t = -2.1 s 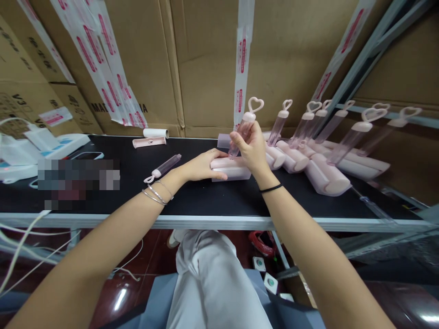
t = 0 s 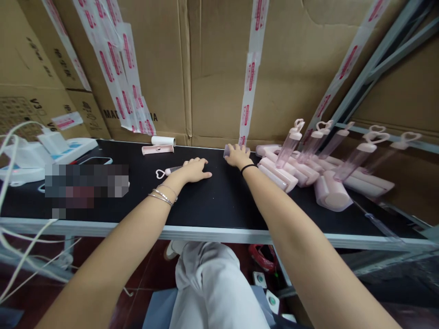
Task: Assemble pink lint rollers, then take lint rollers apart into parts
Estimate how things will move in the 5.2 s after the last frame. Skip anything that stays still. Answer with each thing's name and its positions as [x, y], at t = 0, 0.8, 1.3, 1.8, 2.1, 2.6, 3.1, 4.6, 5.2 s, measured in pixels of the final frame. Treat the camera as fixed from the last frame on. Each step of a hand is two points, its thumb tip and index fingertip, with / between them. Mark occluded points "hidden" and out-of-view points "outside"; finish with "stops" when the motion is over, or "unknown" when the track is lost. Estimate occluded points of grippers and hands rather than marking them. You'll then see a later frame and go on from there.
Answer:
translucent handle with heart loop: [171, 171] [181, 167] [213, 182] stops
translucent purple roller cover: [230, 151] [218, 166] [224, 167] [228, 162] [231, 164] [238, 165] [234, 165] stops
white adhesive roll: [163, 141] [163, 141] [171, 143] [178, 145] [182, 147] [206, 160] [205, 162] [219, 146] [215, 162]
pink roller bracket: [158, 149] [158, 149] [166, 151] [174, 154] [179, 155] [195, 174] stops
round pink end cap: hidden hidden hidden hidden [119, 185] [119, 185] hidden [204, 145] [212, 149]
right hand: [226, 155]/[229, 143] [220, 173]/[221, 159] [222, 160]/[223, 155] [224, 165]/[224, 158] [228, 168]/[228, 158] [233, 160]/[234, 152] [215, 171]/[211, 161] [233, 145]/[230, 136] [214, 167]/[218, 153]

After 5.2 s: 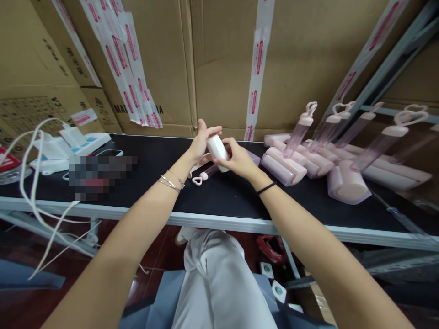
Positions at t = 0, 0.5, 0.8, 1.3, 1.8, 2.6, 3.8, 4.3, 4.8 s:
white adhesive roll: [218, 152] [237, 137] [238, 137] [234, 134] [226, 140] [210, 137] [209, 148] [211, 144] [215, 141]
pink roller bracket: [200, 164] [200, 164] [200, 164] [200, 164] [200, 164] [200, 164] [236, 126] [226, 134] [226, 132]
round pink end cap: [213, 138] [241, 125] [245, 124] [256, 127] [245, 134] [219, 152] hidden hidden hidden
round pink end cap: hidden hidden hidden [209, 142] [210, 145] [201, 123] [210, 134] [211, 128] hidden
left hand: [202, 116]/[219, 128] [208, 155]/[202, 154] [197, 145]/[192, 152] [206, 138]/[209, 134] [203, 127]/[218, 132] [217, 121]/[201, 113] [222, 143]/[212, 132] [224, 141]/[215, 138] [222, 130]/[219, 135]
right hand: [216, 157]/[220, 142] [231, 144]/[248, 116] [231, 143]/[248, 119] [230, 139]/[251, 123] [223, 143]/[243, 131] [213, 152]/[222, 150] [234, 133]/[238, 135] [229, 138]/[229, 147] [225, 137]/[225, 147]

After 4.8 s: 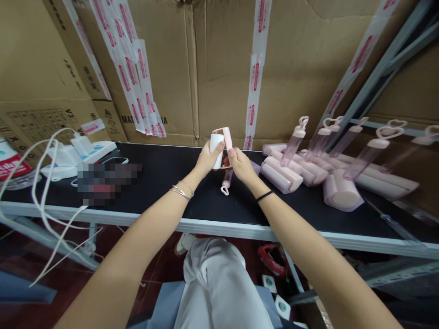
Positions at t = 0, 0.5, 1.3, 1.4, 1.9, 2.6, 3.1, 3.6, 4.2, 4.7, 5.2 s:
translucent handle with heart loop: [227, 179] [227, 179] [227, 179] [227, 179] [229, 169] [231, 158] [233, 154] [233, 156] [231, 160] [234, 161] [235, 160]
white adhesive roll: [217, 151] [214, 148] [206, 138] [206, 138] [214, 146] [200, 143] [206, 146] [208, 145] [208, 146] [209, 147] [213, 149]
pink roller bracket: [228, 144] [227, 144] [217, 139] [217, 140] [224, 146] [209, 142] [216, 146] [219, 147] [218, 149] [220, 149] [224, 151]
left hand: [223, 141]/[220, 145] [223, 138]/[220, 147] [212, 128]/[212, 142] [213, 129]/[212, 141] [219, 136]/[223, 145] [208, 131]/[206, 140] [217, 137]/[211, 140] [221, 141]/[215, 139] [221, 142]/[215, 138] [222, 145]/[217, 137] [227, 149]/[221, 141]
right hand: [227, 147]/[227, 157] [220, 155]/[223, 157] [207, 157]/[208, 154] [207, 157]/[208, 155] [215, 157]/[216, 151] [233, 165]/[232, 161] [231, 153]/[232, 156] [233, 153]/[233, 164] [230, 154]/[232, 170] [232, 154]/[235, 171] [232, 155]/[236, 169]

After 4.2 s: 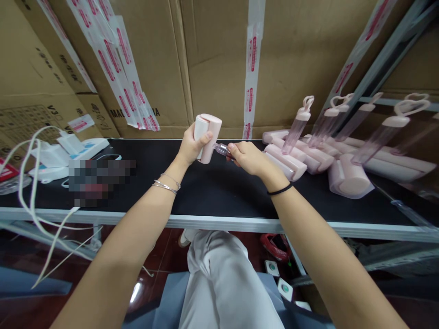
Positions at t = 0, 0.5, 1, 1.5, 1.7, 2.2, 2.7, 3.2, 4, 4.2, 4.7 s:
translucent handle with heart loop: [226, 151] [228, 151] [229, 151] [233, 142] [230, 131] [211, 131] [196, 139] [179, 148] [180, 156] [183, 154] [185, 152]
translucent purple roller cover: [245, 156] [245, 156] [245, 156] [245, 156] [245, 156] [233, 131] [225, 139] [223, 144] [223, 146] [224, 148] [220, 150]
white adhesive roll: [201, 137] [202, 137] [206, 140] [199, 136] [192, 134] [190, 135] [212, 141] [218, 148] stops
pink roller bracket: [212, 139] [213, 139] [216, 141] [210, 137] [203, 133] [198, 135] [206, 125] [210, 137] [208, 136] [210, 137] [213, 139]
left hand: [215, 131]/[209, 128] [216, 134]/[211, 126] [222, 138]/[215, 130] [212, 127]/[205, 129] [201, 121]/[197, 128] [186, 116]/[198, 126] [205, 125]/[204, 125] [215, 129]/[209, 130] [207, 128]/[209, 131] [214, 130]/[212, 132] [226, 139]/[213, 132]
right hand: [227, 144]/[229, 162] [228, 144]/[233, 163] [229, 145]/[234, 160] [251, 129]/[245, 136] [250, 132]/[250, 136] [231, 136]/[239, 124] [221, 145]/[231, 128] [220, 149]/[228, 132] [220, 154]/[227, 138] [220, 157]/[226, 140] [220, 150]/[223, 141]

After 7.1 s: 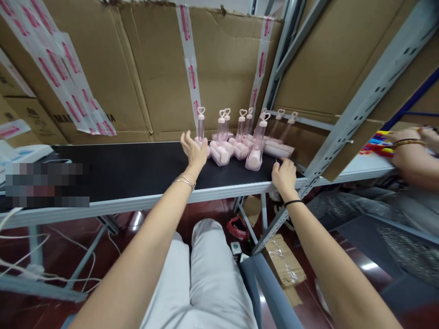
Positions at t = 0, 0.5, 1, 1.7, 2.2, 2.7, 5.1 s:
translucent handle with heart loop: [201, 125] [208, 103] [208, 103] [208, 103] [208, 103] [203, 111] [191, 119]
translucent purple roller cover: [204, 150] [199, 154] [199, 154] [199, 154] [199, 154] [202, 153] [192, 143]
white adhesive roll: [204, 150] [201, 153] [201, 153] [201, 153] [201, 153] [202, 152] [192, 144]
pink roller bracket: [202, 143] [197, 153] [197, 153] [197, 153] [197, 153] [201, 152] [192, 138]
pink lint roller with heart handle: hidden hidden hidden [218, 131] [208, 134] stops
pink lint roller with heart handle: [254, 158] [254, 158] [254, 158] [254, 158] [254, 158] hidden [251, 141]
left hand: [204, 139]/[189, 130] [251, 123]/[251, 125] [254, 122]/[255, 120] [222, 105]/[218, 106] [212, 96]/[207, 96] [210, 149]/[201, 133] [117, 169]/[119, 168]
right hand: [278, 163]/[280, 158] [276, 164]/[276, 162] stops

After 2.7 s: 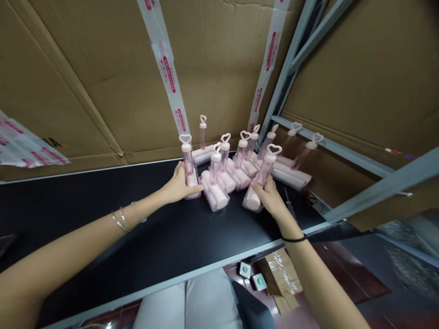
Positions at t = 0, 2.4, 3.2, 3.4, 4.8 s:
translucent handle with heart loop: [187, 155] [173, 144] stops
translucent purple roller cover: [192, 184] [178, 172] stops
white adhesive roll: [192, 185] [178, 173] stops
pink roller bracket: [191, 177] [178, 166] stops
left hand: [202, 189]/[189, 160] [56, 257]/[62, 250] [101, 244]/[103, 237] [129, 215]/[131, 201] [106, 199]/[92, 185]

